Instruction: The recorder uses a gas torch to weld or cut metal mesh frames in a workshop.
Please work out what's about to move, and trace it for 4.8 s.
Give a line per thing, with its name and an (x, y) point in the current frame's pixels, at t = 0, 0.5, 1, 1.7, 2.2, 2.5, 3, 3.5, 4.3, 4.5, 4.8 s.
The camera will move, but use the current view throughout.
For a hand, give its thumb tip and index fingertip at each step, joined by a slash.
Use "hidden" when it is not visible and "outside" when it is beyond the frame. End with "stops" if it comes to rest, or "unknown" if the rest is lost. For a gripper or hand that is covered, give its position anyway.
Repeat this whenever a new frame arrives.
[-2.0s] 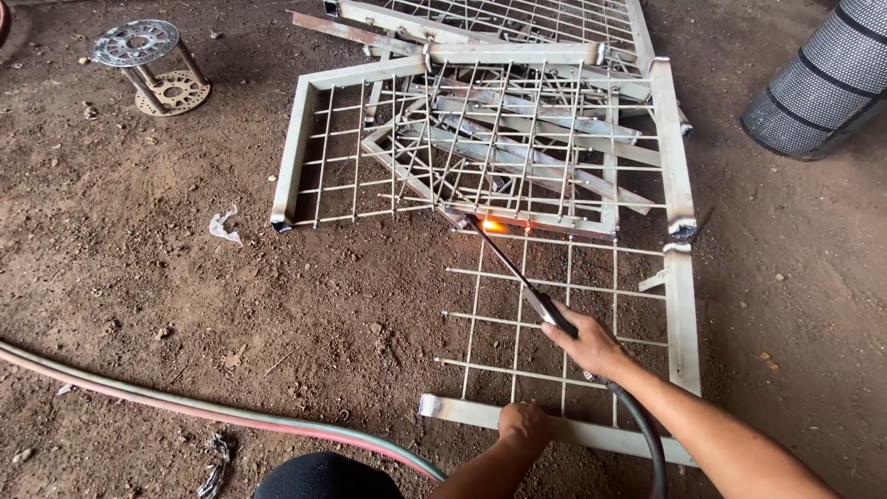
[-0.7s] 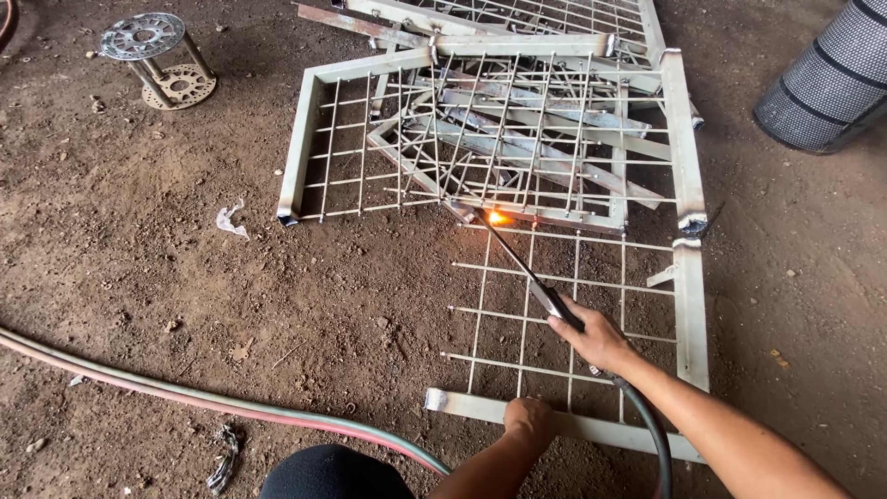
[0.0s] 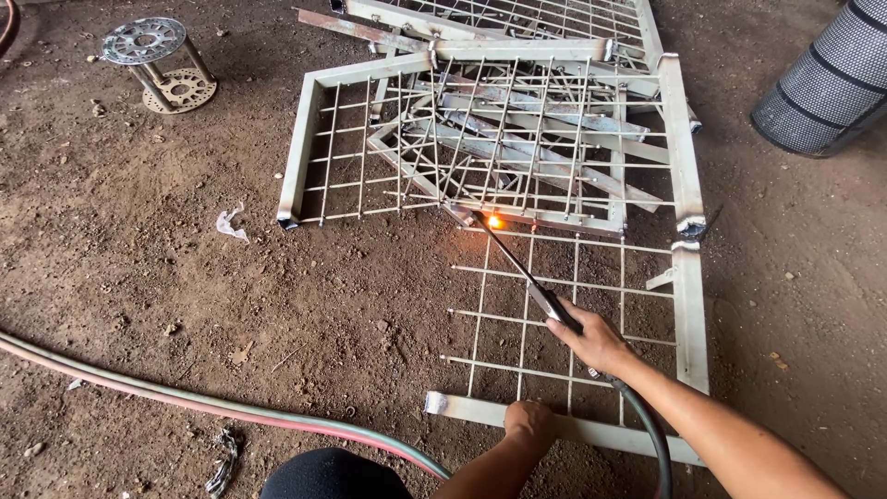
gas cutting torch with hoses: (538, 290) (537, 289) (536, 289) (536, 289) (535, 290) (536, 290) (540, 288) (545, 287) (579, 298) (574, 300) (588, 278)
small white mesh corner section: (575, 338) (575, 339) (575, 339) (573, 339) (572, 340) (572, 341) (571, 339) (574, 342) (563, 350) (548, 363) (525, 377)
left hand: (536, 433)/(531, 429) (538, 432)/(530, 430) (538, 432)/(531, 428) (532, 433)/(531, 429) (533, 434)/(529, 429) (538, 430)/(531, 429) (540, 427)/(535, 421) (537, 432)/(529, 429) (532, 445)/(526, 433) (542, 455)/(530, 439) (565, 484)/(545, 471)
right hand: (553, 326)/(559, 299) (554, 326)/(559, 299) (554, 325)/(559, 299) (553, 326)/(558, 300) (551, 327)/(556, 300) (552, 328)/(557, 301) (555, 326)/(559, 297) (557, 325)/(562, 292) (585, 370)/(601, 314) (587, 369)/(599, 313) (596, 337)/(608, 287)

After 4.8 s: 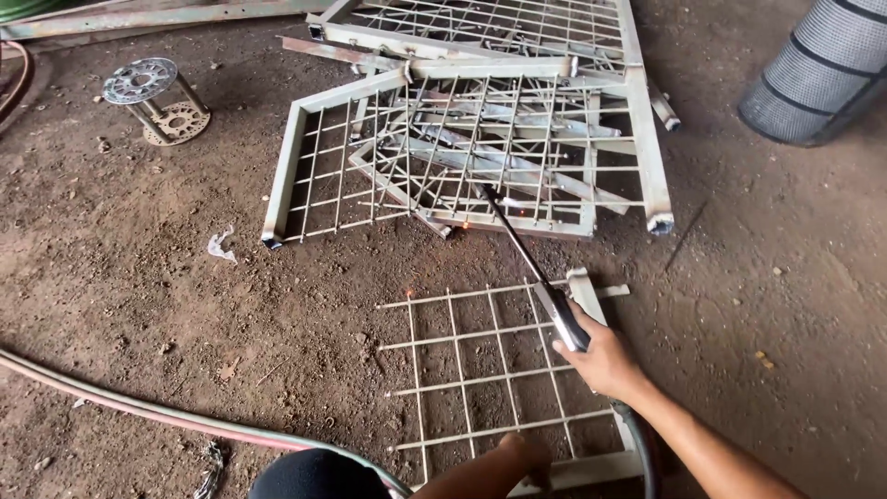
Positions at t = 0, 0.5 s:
gas cutting torch with hoses: (546, 287) (587, 204)
left hand: (544, 492)/(526, 479) (479, 482)/(467, 481)
right hand: (554, 345)/(566, 296) (591, 271)/(610, 234)

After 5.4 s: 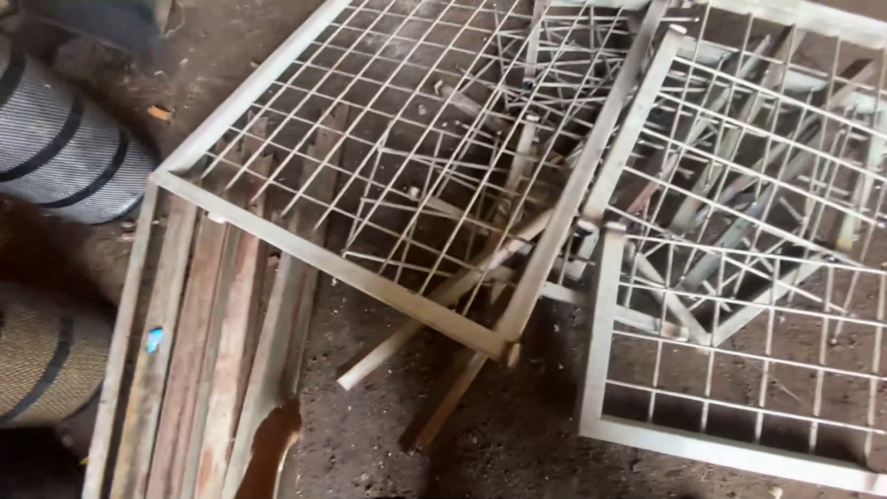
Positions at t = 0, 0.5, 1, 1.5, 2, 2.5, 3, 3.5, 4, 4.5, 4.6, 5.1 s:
gas cutting torch with hoses: hidden hidden hidden outside (826, 279) (757, 274) (871, 292) outside (883, 290) outside outside outside
large white square mesh frame: (423, 118) (409, 131) (448, 140) (528, 201) (515, 189) (532, 185) (555, 219) (516, 205) (571, 234) (517, 233) (516, 234) (500, 384)
left hand: (290, 387)/(284, 391) (335, 255)/(354, 256) (354, 252)/(366, 253) (667, 342)/(677, 352) (521, 240)/(491, 223) (543, 241)/(514, 240) (568, 341)/(546, 323) (503, 386)/(481, 357) (592, 422)/(585, 383) (513, 436)/(521, 412) (551, 454)/(556, 434) outside

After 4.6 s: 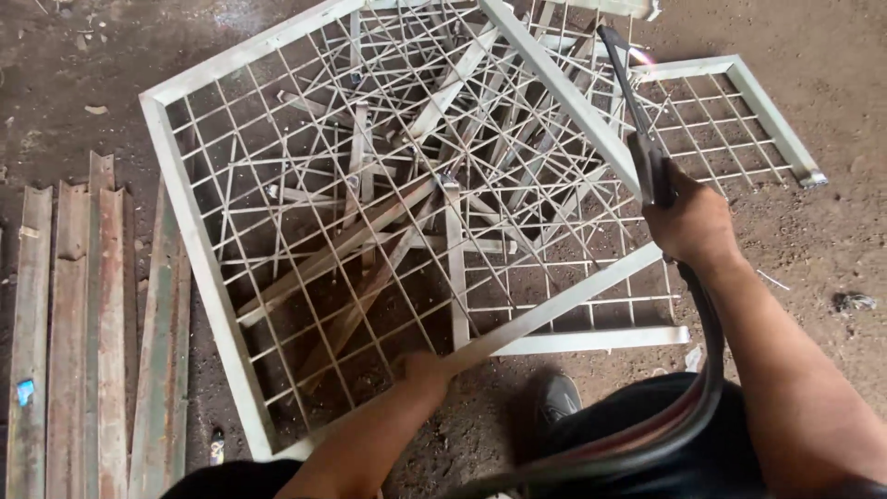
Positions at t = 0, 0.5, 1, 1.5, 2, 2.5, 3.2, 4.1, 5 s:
gas cutting torch with hoses: (643, 141) (661, 160) (634, 144) (664, 50) (570, 116) (564, 134) (558, 148) (551, 153) (567, 149)
large white square mesh frame: (392, 198) (376, 268) (376, 268) (377, 240) (400, 211) (400, 215) (382, 214) (369, 196) (373, 202)
left hand: (477, 393)/(479, 377) outside/(653, 498) outside (450, 371)/(429, 367) (465, 388)/(446, 369) (447, 400)/(449, 379) (440, 445)/(444, 418) (449, 398)/(445, 378) (439, 409)/(451, 377)
right hand: (656, 203)/(671, 157) (640, 216)/(649, 174) (663, 205)/(670, 169) (656, 117)/(692, 47) (567, 165)/(572, 139) (547, 167)/(555, 169) (540, 184)/(549, 183) (533, 193)/(541, 186) (540, 189)/(548, 180)

